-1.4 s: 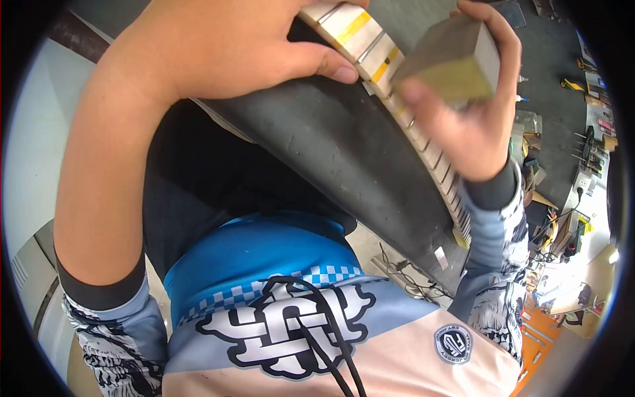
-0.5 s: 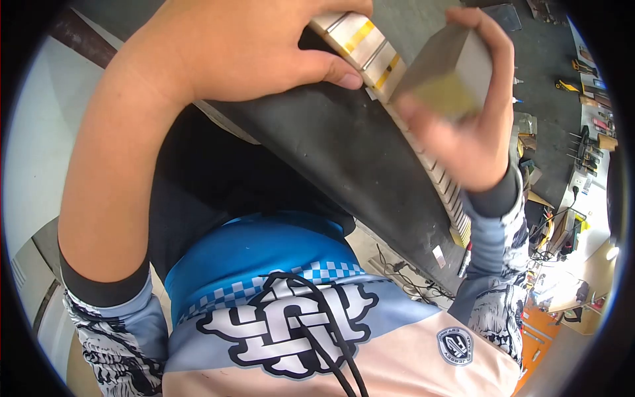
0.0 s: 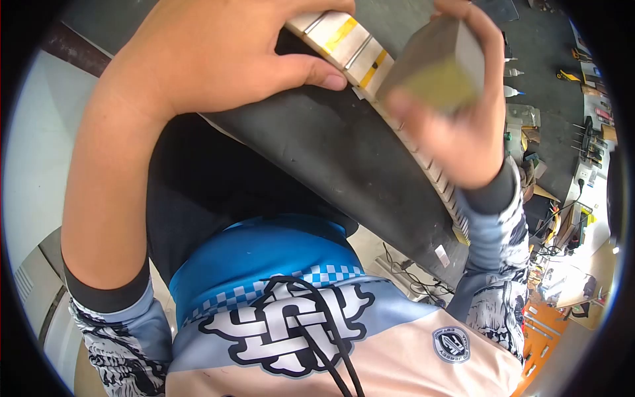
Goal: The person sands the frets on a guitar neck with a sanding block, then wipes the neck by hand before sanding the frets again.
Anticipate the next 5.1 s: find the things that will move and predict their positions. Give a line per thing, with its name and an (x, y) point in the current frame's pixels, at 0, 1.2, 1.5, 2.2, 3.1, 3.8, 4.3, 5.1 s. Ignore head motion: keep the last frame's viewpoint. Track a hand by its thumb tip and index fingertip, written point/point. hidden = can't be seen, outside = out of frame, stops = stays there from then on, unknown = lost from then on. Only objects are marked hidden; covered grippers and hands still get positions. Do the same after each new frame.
grey and yellow sanding block: (437, 66) (424, 78) (447, 29) (438, 93) (452, 33) (446, 83) (399, 145) (428, 82)
wooden guitar neck with yellow headstock: (369, 67) (358, 62) (382, 85) (376, 64) (386, 83) (362, 64) stops
left hand: (333, 88)/(335, 13) (307, 68)/(343, 2) (306, 75)/(341, 6) (322, 65)/(357, 7) (319, 71)/(349, 7) (310, 72)/(347, 7) (312, 70)/(347, 8) (301, 63)/(340, 7)
right hand: (388, 108)/(446, 10) (392, 124)/(433, 10) (453, 27)/outside (394, 126)/(437, 23) (433, 35)/outside (412, 98)/(453, 15) (363, 197)/(390, 156) (378, 107)/(440, 22)

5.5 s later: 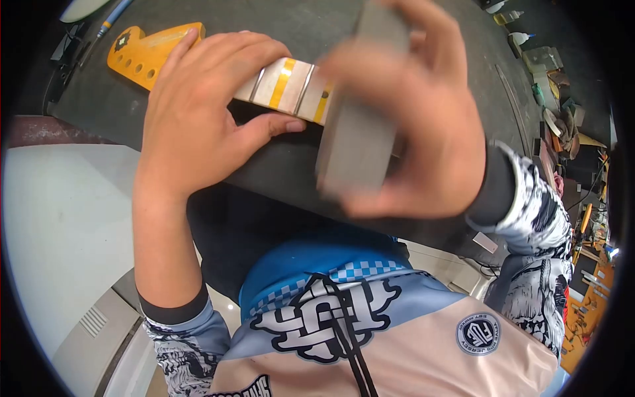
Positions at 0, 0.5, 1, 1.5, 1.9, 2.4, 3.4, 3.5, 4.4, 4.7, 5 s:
grey and yellow sanding block: (361, 124) (389, 26) (375, 77) (384, 48) (374, 85) (401, 26) (456, 33) (463, 48) (352, 88) (356, 93) (340, 109)
wooden guitar neck with yellow headstock: (313, 93) (319, 93) (326, 92) (336, 97) (323, 92) (346, 104) (351, 113) (331, 114) (299, 109) stops
right hand: (334, 139)/(339, 33) (364, 34)/outside (358, 120)/(325, 73) (355, 94)/(357, 1) (352, 121)/(337, 36) (405, 8)/outside (459, 33)/(440, 2) (453, 54)/(440, 7) (337, 130)/(310, 31) (347, 134)/(325, 39) (343, 155)/(305, 44)

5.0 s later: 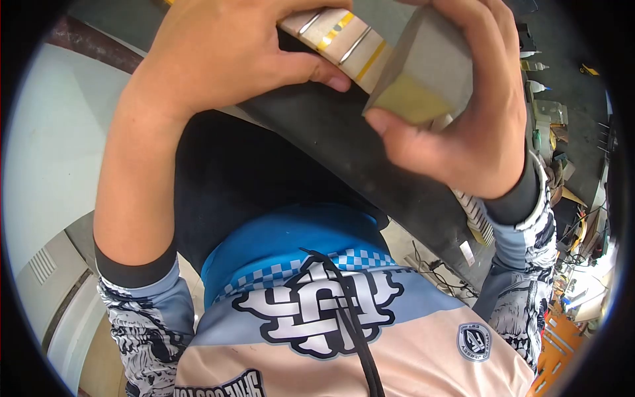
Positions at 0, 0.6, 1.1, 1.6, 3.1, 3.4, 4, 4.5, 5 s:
grey and yellow sanding block: (422, 69) (416, 57) (414, 36) (446, 31) (452, 27) (436, 47) (433, 34) (433, 15) (426, 23)
wooden guitar neck with yellow headstock: (367, 60) (367, 63) (374, 71) (388, 74) (389, 76) (383, 64) (381, 79) (389, 78) (346, 49)
left hand: (332, 79)/(339, 8) (318, 73)/(317, 10) (321, 73)/(317, 10) (339, 74)/(336, 10) (351, 78)/(348, 16) (350, 75)/(342, 10) (351, 92)/(349, 19) (341, 81)/(334, 14) (311, 69)/outside
right hand: (401, 116)/(417, 3) (403, 95)/outside (386, 86)/outside (377, 68)/outside (405, 45)/outside (404, 84)/outside (390, 77)/outside (420, 42)/outside (402, 55)/outside

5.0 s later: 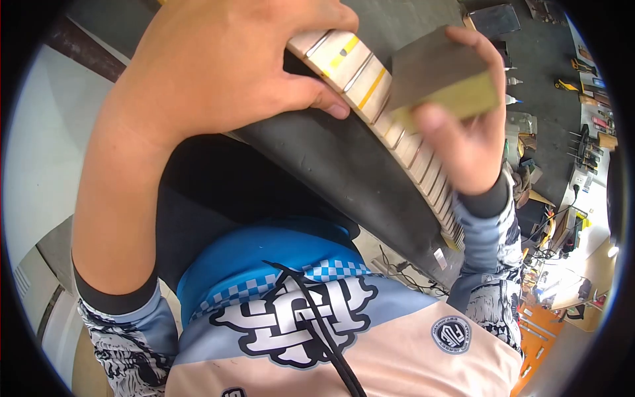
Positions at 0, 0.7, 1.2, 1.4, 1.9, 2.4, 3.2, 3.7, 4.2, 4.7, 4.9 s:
grey and yellow sanding block: (442, 77) (444, 93) (428, 153) (449, 83) (427, 134) (434, 133) (449, 71) (433, 103) (442, 70) (439, 131) (418, 132)
wooden guitar neck with yellow headstock: (375, 97) (379, 109) (348, 70) (377, 107) (368, 84) (380, 95) (392, 104) (378, 90) (389, 106) (371, 88) (361, 87)
left hand: (339, 110)/(348, 30) (326, 105)/(348, 48) (314, 85)/(350, 33) (325, 92)/(367, 44) (329, 90)/(366, 41) (347, 111)/(367, 53) (356, 117)/(373, 53) (354, 103)/(374, 49) (334, 102)/(373, 52) (335, 76)/(365, 39) (318, 74)/(350, 32)
right hand: (421, 110)/(448, 31) (399, 135)/(442, 61) (406, 155)/(443, 81) (402, 112)/(447, 34) (404, 142)/(456, 80) (403, 145)/(463, 80) (472, 58)/(474, 30) (402, 83)/(445, 54) (467, 63)/(460, 29) (395, 188)/(447, 113) (389, 139)/(432, 77)

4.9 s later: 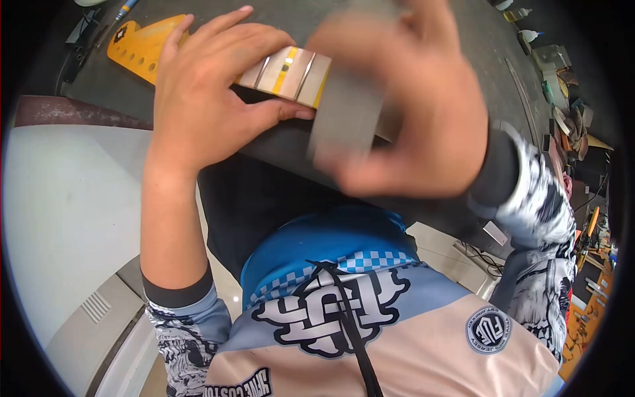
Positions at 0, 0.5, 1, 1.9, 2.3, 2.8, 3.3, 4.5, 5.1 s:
grey and yellow sanding block: (349, 104) (461, 27) (361, 38) (327, 126) (340, 71) (332, 78) outside (351, 80) (381, 32)
wooden guitar neck with yellow headstock: (312, 79) (362, 95) (336, 104) (306, 80) (317, 94) (308, 92) (330, 98) (308, 90) (332, 104)
left hand: (267, 87)/(267, 39) (292, 105)/(295, 36) (289, 117)/(288, 46) (290, 105)/(273, 50) (292, 111)/(272, 52) (297, 117)/(272, 57) (305, 116)/(281, 54) (300, 111)/(281, 53) (299, 120)/(279, 58)
right hand: (335, 123)/(309, 41) (471, 21)/outside (343, 109)/outside (301, 159)/(262, 56) (333, 124)/(305, 9) (326, 121)/(270, 23) (387, 25)/outside (336, 113)/outside (337, 69)/outside

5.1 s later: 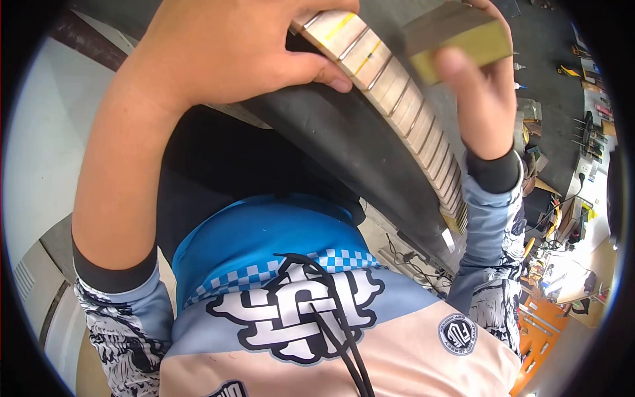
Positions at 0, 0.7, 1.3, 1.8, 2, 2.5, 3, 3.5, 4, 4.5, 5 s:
grey and yellow sanding block: (458, 42) (413, 75) (427, 54) (413, 72) (405, 70) (405, 49) (412, 44) (444, 41) (394, 80) (432, 52) (412, 96)
wooden guitar neck with yellow headstock: (382, 75) (359, 51) (369, 61) (364, 57) (364, 58) (366, 63) (366, 63) (372, 70) (363, 62) (371, 67) (354, 55)
left hand: (339, 78)/(350, 13) (341, 81)/(350, 14) (342, 71)/(347, 7) (334, 70)/(331, 10) (333, 69)/(331, 11) (338, 67)/(327, 15) (335, 67)/(321, 19) (345, 77)/(337, 13) (330, 73)/(329, 15) (344, 77)/(347, 12) (320, 65)/(329, 12)
right hand: (438, 49)/outside (386, 75)/outside (398, 99)/(440, 6) (390, 98)/(401, 7) (384, 105)/(384, 5) (366, 93)/outside (385, 106)/(375, 11) (410, 73)/outside (338, 118)/(338, 11) (410, 72)/outside (390, 70)/(446, 14)

